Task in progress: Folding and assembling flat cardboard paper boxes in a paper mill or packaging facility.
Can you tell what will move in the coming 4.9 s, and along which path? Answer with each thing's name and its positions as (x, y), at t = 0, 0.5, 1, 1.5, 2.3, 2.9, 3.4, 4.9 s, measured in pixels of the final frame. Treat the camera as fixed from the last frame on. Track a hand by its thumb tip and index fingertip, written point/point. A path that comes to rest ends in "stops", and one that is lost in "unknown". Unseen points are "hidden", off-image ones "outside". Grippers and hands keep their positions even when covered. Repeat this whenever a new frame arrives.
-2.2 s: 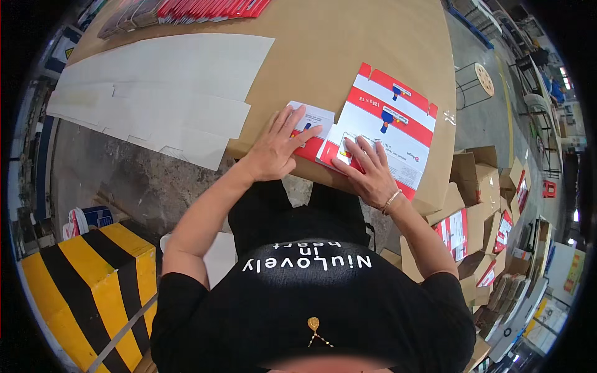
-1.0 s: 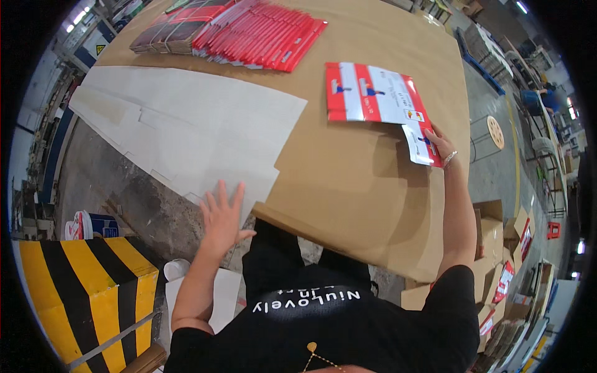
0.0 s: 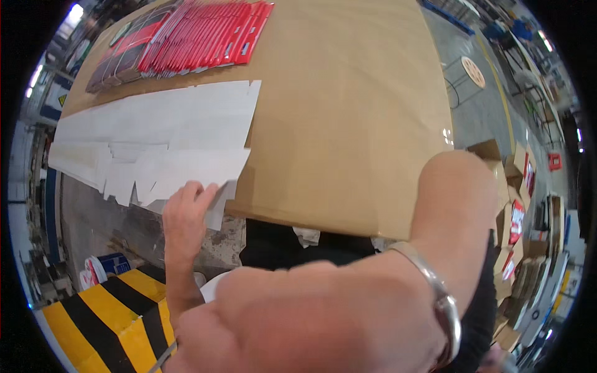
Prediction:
red and white cardboard box blank: (201, 154) (313, 189) (381, 190) (387, 195) (379, 158) (366, 172) (366, 174) (382, 183)
left hand: (205, 203)/(211, 187) (370, 244)/(380, 233) (348, 218)/(352, 202) (331, 223)/(347, 193) (352, 261)/(364, 233) (292, 212)/(303, 204) (282, 218)/(290, 195) (328, 209)/(334, 181)
right hand: (253, 319)/(264, 333) (367, 237)/(360, 213) (419, 235)/(437, 218) (376, 235)/(374, 227) (373, 221)/(377, 199) (370, 232)/(370, 208) (347, 231)/(356, 208) (357, 230)/(341, 215)

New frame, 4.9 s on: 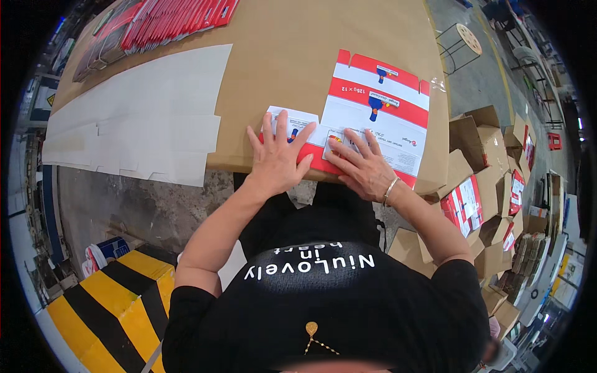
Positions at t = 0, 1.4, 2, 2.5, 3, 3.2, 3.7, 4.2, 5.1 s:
red and white cardboard box blank: (366, 126) outside stops
red and white cardboard box blank: (173, 117) (173, 117) (321, 139) (361, 136) (368, 125) (388, 143) (353, 98) (355, 115) (352, 120)
left hand: (310, 156)/(313, 124) (288, 146)/(283, 120) (308, 183)/(316, 141) (316, 172)/(327, 159) (300, 183)/(320, 151) (322, 194)/(344, 163) (295, 194)/(292, 151) (260, 166)/(268, 151) (231, 147)/(215, 122)
right hand: (343, 177)/(323, 160) (276, 48)/(271, 47) (381, 186)/(375, 170) (357, 169)/(358, 151) (333, 184)/(332, 169) (338, 186)/(335, 202) (326, 158)/(322, 131) (334, 169)/(321, 148) (337, 174)/(332, 144)

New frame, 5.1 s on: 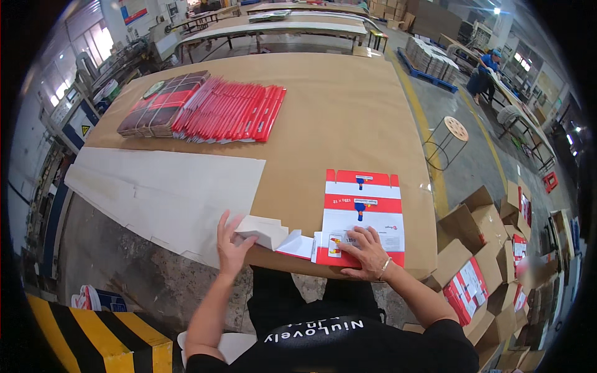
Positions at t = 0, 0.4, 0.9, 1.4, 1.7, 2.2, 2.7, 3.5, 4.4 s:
red and white cardboard box blank: (354, 224) (354, 218) (357, 223) (356, 212) (348, 159) (280, 118) (272, 116) stops
red and white cardboard box blank: (205, 205) (205, 205) (205, 205) (205, 205) (205, 205) (205, 205) (205, 205) (306, 223) (385, 241)
left hand: (258, 243)/(248, 220) (280, 232)/(280, 221) (307, 250)/(312, 228) (318, 230)/(314, 207) (292, 231)/(287, 210) (298, 240)/(297, 218) (286, 239)/(280, 218) (346, 264)/(342, 231) (345, 269)/(359, 252)
right hand: (344, 270)/(340, 246) (349, 258)/(330, 244) (344, 265)/(325, 254) (342, 262)/(328, 245) (386, 183)/(387, 166) (295, 119)/(303, 110) (311, 189)/(305, 187) (344, 282)/(335, 262) (369, 267)/(372, 249)

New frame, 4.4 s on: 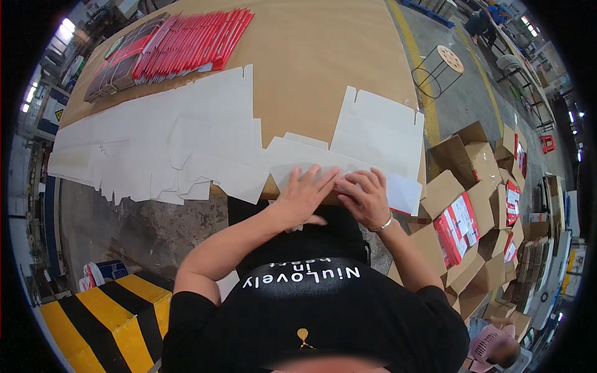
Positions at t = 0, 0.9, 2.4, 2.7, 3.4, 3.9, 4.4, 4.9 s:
red and white cardboard box blank: (359, 163) (362, 154) (349, 150) (339, 151) (344, 153) (338, 111) (307, 49) (254, 38)
red and white cardboard box blank: (215, 135) (215, 135) (215, 135) (215, 135) (215, 135) (194, 128) (242, 128) (258, 110)
left hand: (321, 197)/(335, 177) (345, 220)/(353, 183) (235, 183)/(234, 176) (240, 155)/(227, 141) (294, 179)/(301, 155) (269, 153)/(259, 130) (281, 173)/(276, 146) (302, 180)/(300, 150)
right hand: (349, 194)/(350, 174) (374, 186)/(377, 167) (339, 198)/(337, 169) (340, 194)/(328, 170) (334, 199)/(315, 185) (370, 163)/(356, 145) (361, 63)/(357, 60) (264, 35)/(273, 29)

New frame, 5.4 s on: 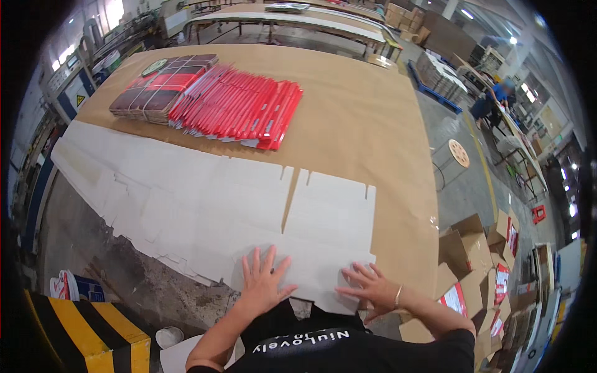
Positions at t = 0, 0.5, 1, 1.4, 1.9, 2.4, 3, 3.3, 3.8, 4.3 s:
red and white cardboard box blank: (317, 242) (392, 288) (409, 288) (408, 281) (412, 292) (372, 255) (391, 257) (394, 268) (392, 276) (388, 274)
left hand: (297, 286)/(291, 258) (334, 298)/(345, 265) (359, 290)/(362, 283) (333, 277)/(350, 258) (358, 311)/(380, 293) (305, 314)/(299, 275) (315, 273)/(312, 263) (312, 281)/(310, 266) (273, 248)/(254, 225) (320, 283)/(333, 261)
right hand: (358, 307)/(336, 286) (409, 294)/(405, 284) (397, 288)/(407, 277) (364, 296)/(361, 290) (384, 300)/(375, 305) (349, 285)/(349, 262) (372, 292)/(368, 277) (360, 294)/(359, 273) (360, 296)/(356, 275) (359, 297)/(343, 284)

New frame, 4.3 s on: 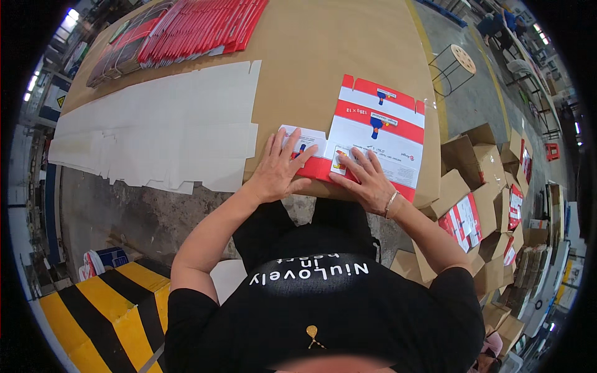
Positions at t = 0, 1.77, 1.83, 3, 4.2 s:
red and white cardboard box blank: (368, 145) (263, 12) (249, 41) stops
red and white cardboard box blank: (207, 126) (207, 126) (207, 126) (350, 149) (330, 136)
left hand: (305, 175)/(315, 147) (307, 168)/(304, 139) (306, 165)/(304, 137) (334, 179)/(336, 161) (318, 219)/(314, 189)
right hand: (355, 191)/(331, 173) (273, 29)/(277, 23) (278, 33)/(280, 26) (387, 171)/(394, 152) (353, 180)/(347, 158)

